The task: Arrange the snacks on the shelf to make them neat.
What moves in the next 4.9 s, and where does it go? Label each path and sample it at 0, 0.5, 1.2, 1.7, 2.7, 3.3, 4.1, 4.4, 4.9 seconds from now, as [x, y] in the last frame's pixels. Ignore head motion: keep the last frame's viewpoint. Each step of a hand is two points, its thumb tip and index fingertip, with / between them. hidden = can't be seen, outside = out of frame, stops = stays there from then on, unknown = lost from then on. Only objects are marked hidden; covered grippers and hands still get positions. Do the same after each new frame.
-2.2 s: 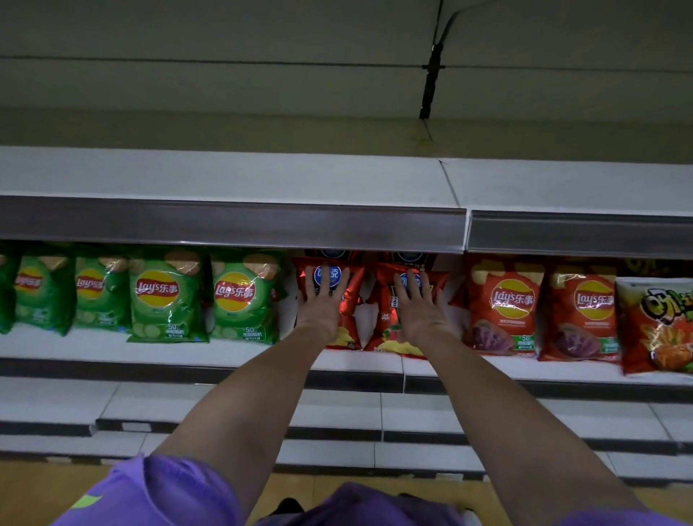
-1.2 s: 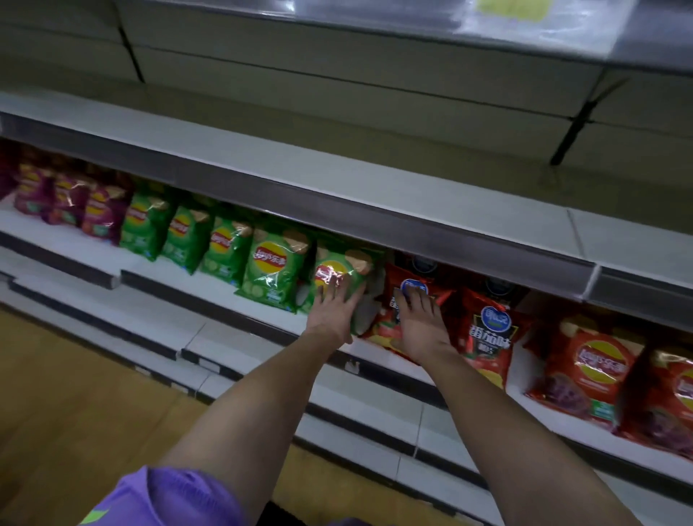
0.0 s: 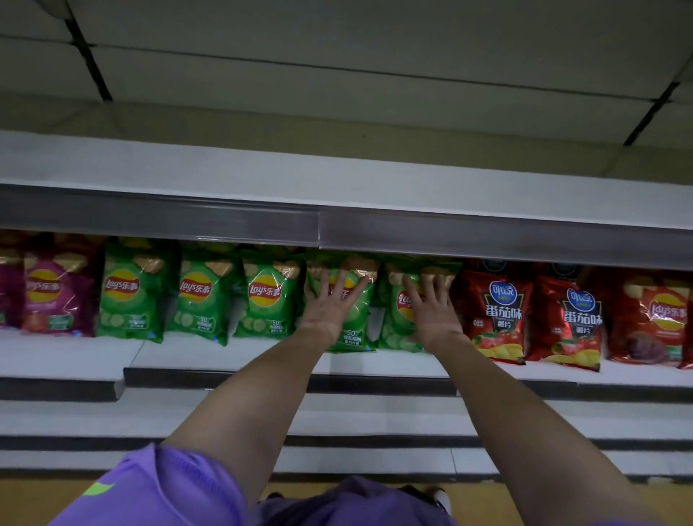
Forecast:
left hand: [322, 329]/[365, 272] [320, 335]/[365, 277] [333, 332]/[335, 280] [253, 340]/[251, 286] [214, 326]/[230, 263] [177, 324]/[174, 261] [112, 329]/[130, 285] [95, 332]/[127, 290] [17, 323]/[40, 285]
right hand: [409, 333]/[409, 273] [406, 336]/[401, 278] [380, 330]/[379, 281] [303, 334]/[303, 288] [250, 322]/[259, 263] [217, 321]/[218, 271] [130, 322]/[136, 278] [137, 324]/[138, 277] [84, 308]/[89, 282]

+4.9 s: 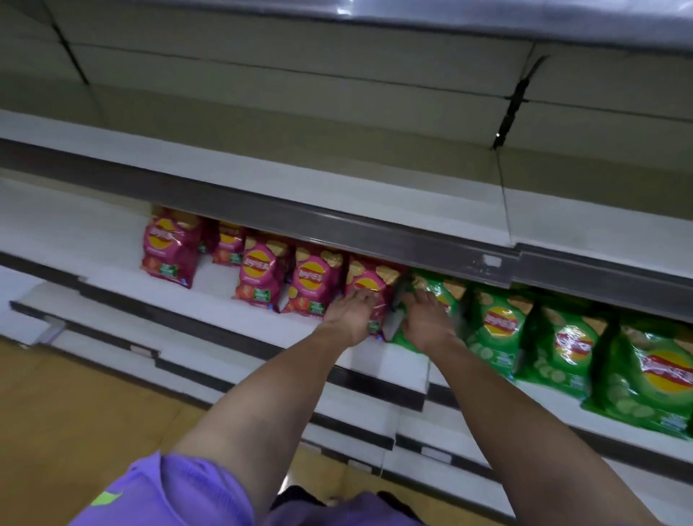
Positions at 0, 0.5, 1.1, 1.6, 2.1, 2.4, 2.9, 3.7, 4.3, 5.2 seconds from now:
left hand: [361, 325]/[372, 293] [319, 319]/[328, 290] [286, 304]/[297, 284] [249, 301]/[271, 271] [219, 295]/[233, 276] [185, 293]/[199, 267] [166, 267]/[181, 236] [183, 265]/[196, 241] [165, 252]/[160, 225] [155, 273]/[170, 243]
right hand: [410, 322]/[406, 297] [356, 325]/[359, 287] [306, 310]/[311, 283] [302, 310]/[304, 270] [262, 291]/[265, 262] [222, 292]/[232, 262] [209, 274]/[224, 245] [224, 265]/[227, 243] [158, 264]/[183, 232] [171, 274]/[191, 250]

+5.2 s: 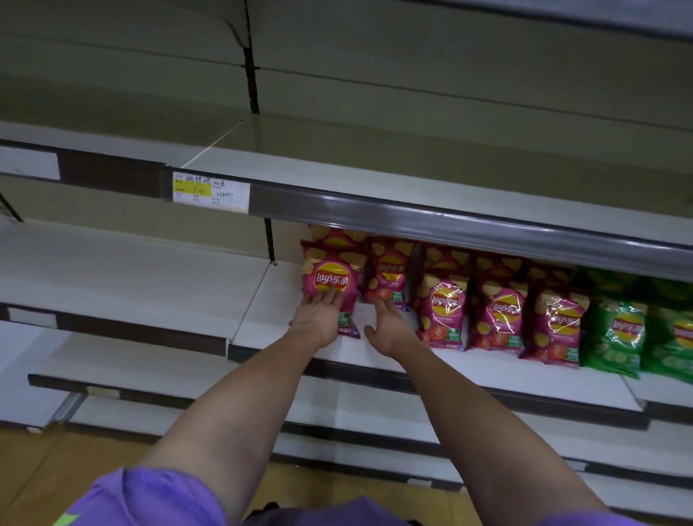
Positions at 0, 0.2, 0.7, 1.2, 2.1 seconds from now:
left hand: [333, 324]/[340, 288] [332, 328]/[337, 298] [446, 355]/[448, 318] [463, 360]/[459, 337] [585, 369]/[583, 356]
right hand: [366, 324]/[374, 294] [392, 336]/[396, 306] [491, 366]/[494, 327] [502, 365]/[497, 331] [637, 389]/[626, 363]

